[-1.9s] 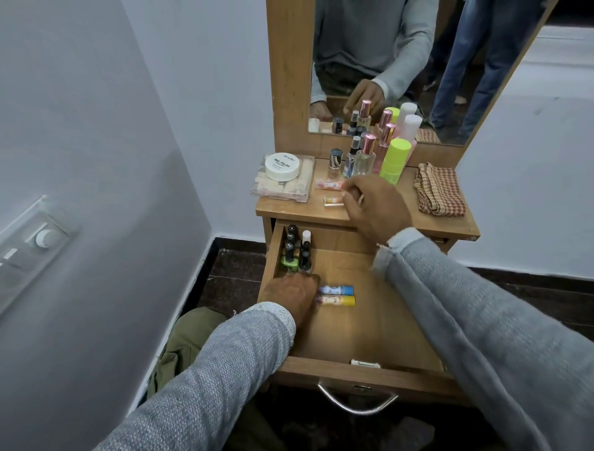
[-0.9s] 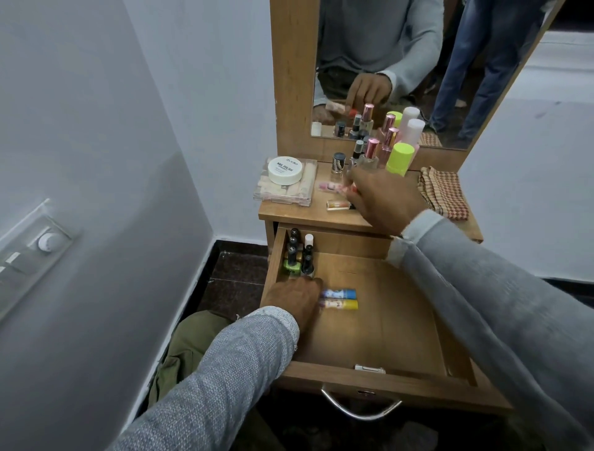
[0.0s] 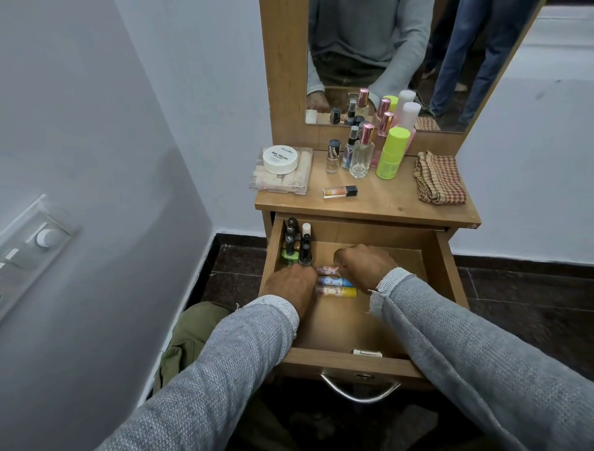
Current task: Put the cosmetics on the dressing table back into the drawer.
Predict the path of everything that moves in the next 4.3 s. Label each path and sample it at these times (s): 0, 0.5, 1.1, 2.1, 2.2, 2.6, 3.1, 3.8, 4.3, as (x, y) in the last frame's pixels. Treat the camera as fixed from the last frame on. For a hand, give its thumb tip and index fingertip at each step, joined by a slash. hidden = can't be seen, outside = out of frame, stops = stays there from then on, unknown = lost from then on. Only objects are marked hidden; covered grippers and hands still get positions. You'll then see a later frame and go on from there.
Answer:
lip balm with red cap: (330, 271) (332, 272) (331, 265) (331, 245) stops
lip balm with blue cap: (335, 281) (335, 281) (335, 273) (331, 253) stops
lip balm with yellow cap: (337, 291) (337, 291) (335, 282) (332, 262) stops
left hand: (309, 282)/(308, 276) (310, 281)/(309, 276) (304, 283)/(304, 278) (323, 296)/(327, 263) stops
right hand: (341, 265)/(339, 264) (339, 270)/(344, 265) (336, 285)/(336, 256) (349, 271)/(348, 247) (351, 270)/(350, 247) (349, 274)/(348, 246) (346, 270)/(344, 244) (342, 269)/(338, 241) (342, 264)/(336, 247)

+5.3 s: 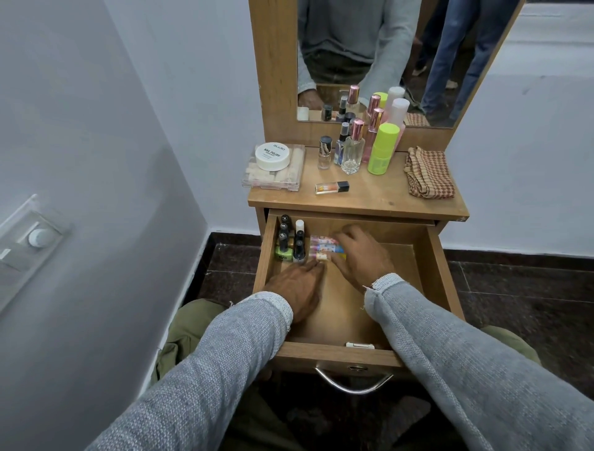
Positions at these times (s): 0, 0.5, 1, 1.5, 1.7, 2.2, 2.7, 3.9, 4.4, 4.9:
peach lip gloss with black cap: (331, 188) (333, 189) (333, 187) (335, 190) (336, 190) (348, 262) (341, 270) (331, 266) stops
left hand: (319, 289)/(324, 261) (319, 292)/(323, 265) (320, 291)/(324, 260) (319, 292)/(324, 262) (318, 291)/(323, 266) (320, 291)/(323, 269) (319, 293)/(319, 275) (322, 294)/(321, 266) stops
right hand: (332, 253)/(333, 235) (340, 192)/(340, 181) (345, 190)/(342, 182) (348, 192)/(343, 186) (347, 193)/(343, 186) (362, 263)/(359, 253) (356, 276)/(352, 266) (346, 273)/(342, 242) stops

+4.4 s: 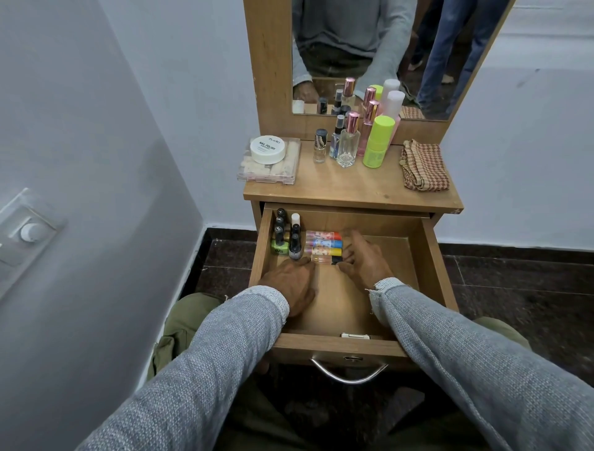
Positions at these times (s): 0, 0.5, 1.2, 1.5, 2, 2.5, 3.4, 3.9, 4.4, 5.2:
clear plastic box of false nails: (270, 164) (270, 164) (270, 164) (270, 164) (285, 159) (278, 174) (282, 183) (328, 223) (354, 250) (317, 296)
round white jar: (267, 149) (267, 149) (267, 149) (267, 149) (271, 151) (264, 163) (260, 169) (279, 168) (283, 174) (284, 173)
left hand: (317, 285)/(316, 261) (317, 286)/(315, 261) (311, 250)/(310, 245) (269, 178)/(270, 169) (278, 167)/(253, 131) (278, 176)/(253, 148) (273, 180)/(250, 152) (295, 179)/(272, 150) (288, 197)/(269, 161) (309, 281)/(320, 265)
right hand: (341, 266)/(337, 236) (340, 267)/(336, 237) (322, 219)/(324, 217) (283, 194)/(285, 164) (290, 198)/(281, 177) (300, 204)/(288, 188) (293, 191)/(289, 203) (362, 212)/(354, 215) (389, 238)/(377, 242) (340, 277)/(336, 283)

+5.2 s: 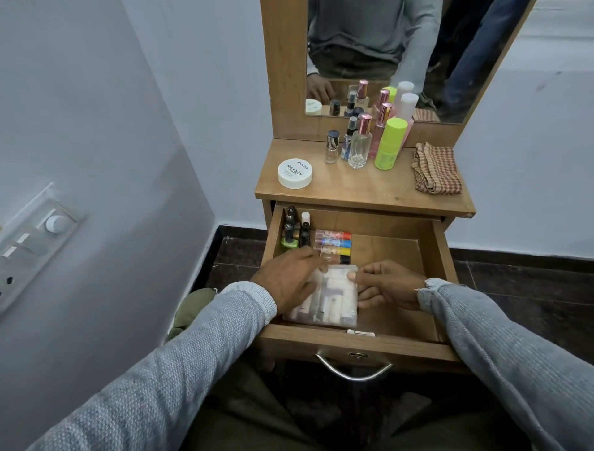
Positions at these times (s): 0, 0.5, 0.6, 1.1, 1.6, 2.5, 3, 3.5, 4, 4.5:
clear plastic box of false nails: (324, 295) (326, 295) (326, 294) (321, 290) (318, 288) stops
left hand: (317, 280)/(328, 264) (319, 320)/(329, 270) (319, 319)/(329, 270) (316, 314)/(327, 267) (317, 310)/(328, 265) (317, 312)/(325, 264) (319, 307)/(325, 263) (319, 308)/(326, 262) (319, 307)/(325, 264) (326, 295)/(326, 262)
right hand: (348, 277)/(344, 283) (338, 275)/(346, 288) (339, 275)/(346, 287) (339, 284)/(345, 284) (339, 286)/(345, 282) (334, 294)/(340, 281) (334, 294)/(340, 281) (333, 295)/(340, 281) (335, 290)/(339, 284) (339, 274)/(345, 275)

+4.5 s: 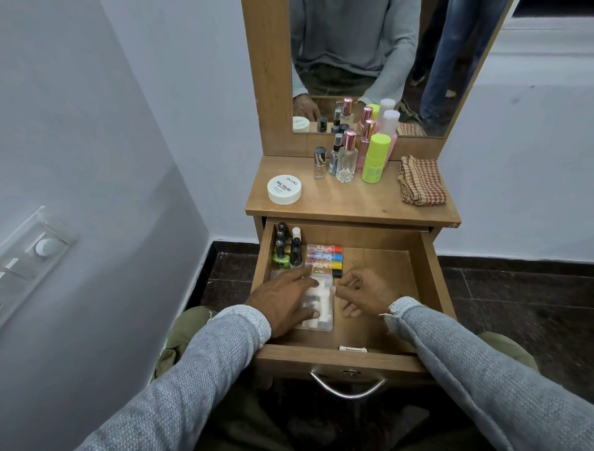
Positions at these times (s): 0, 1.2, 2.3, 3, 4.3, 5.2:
small clear bottle with dark chrome cap: (319, 163) (319, 162) (287, 148) (308, 169) (313, 192) (328, 200)
clear perfume bottle with pink cap: (347, 157) (347, 157) (316, 159) stops
small clear bottle with black cap: hidden hidden hidden hidden (344, 153) (357, 174)
left hand: (319, 310)/(318, 276) (317, 162)/(312, 145) (293, 146)/(280, 145) (311, 169)/(307, 163) (317, 190)/(312, 186) (330, 200)/(326, 193)
right hand: (331, 288)/(337, 288) (345, 170)/(358, 159) (312, 174)/(322, 166) (336, 153)/(343, 135) (341, 157)/(348, 144) (352, 172)/(361, 159)

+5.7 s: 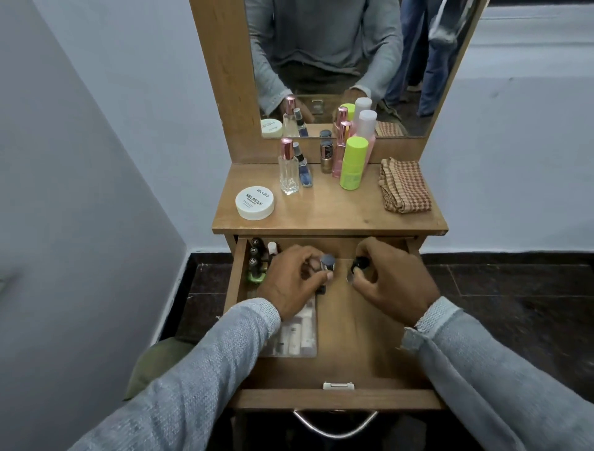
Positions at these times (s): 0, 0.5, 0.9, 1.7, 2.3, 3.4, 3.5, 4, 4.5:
small clear bottle with dark chrome cap: (327, 268) (334, 259) (334, 259) (331, 254) stops
small clear bottle with black cap: (358, 269) (352, 264) (348, 262) (343, 255) stops
left hand: (330, 273)/(326, 262) (336, 262)/(331, 252) (336, 265)/(330, 250) (332, 258)/(320, 256) (305, 263)/(315, 258) (324, 137)/(328, 133) (323, 137)/(329, 134) (321, 139)/(327, 140) (322, 133)/(323, 118)
right hand: (352, 269)/(359, 261) (345, 267)/(351, 254) (345, 273)/(350, 261) (346, 267)/(348, 264) (357, 270)/(351, 271) (345, 197)/(350, 202) (345, 199)/(349, 202) (346, 198)/(350, 202) (349, 208)/(350, 211)

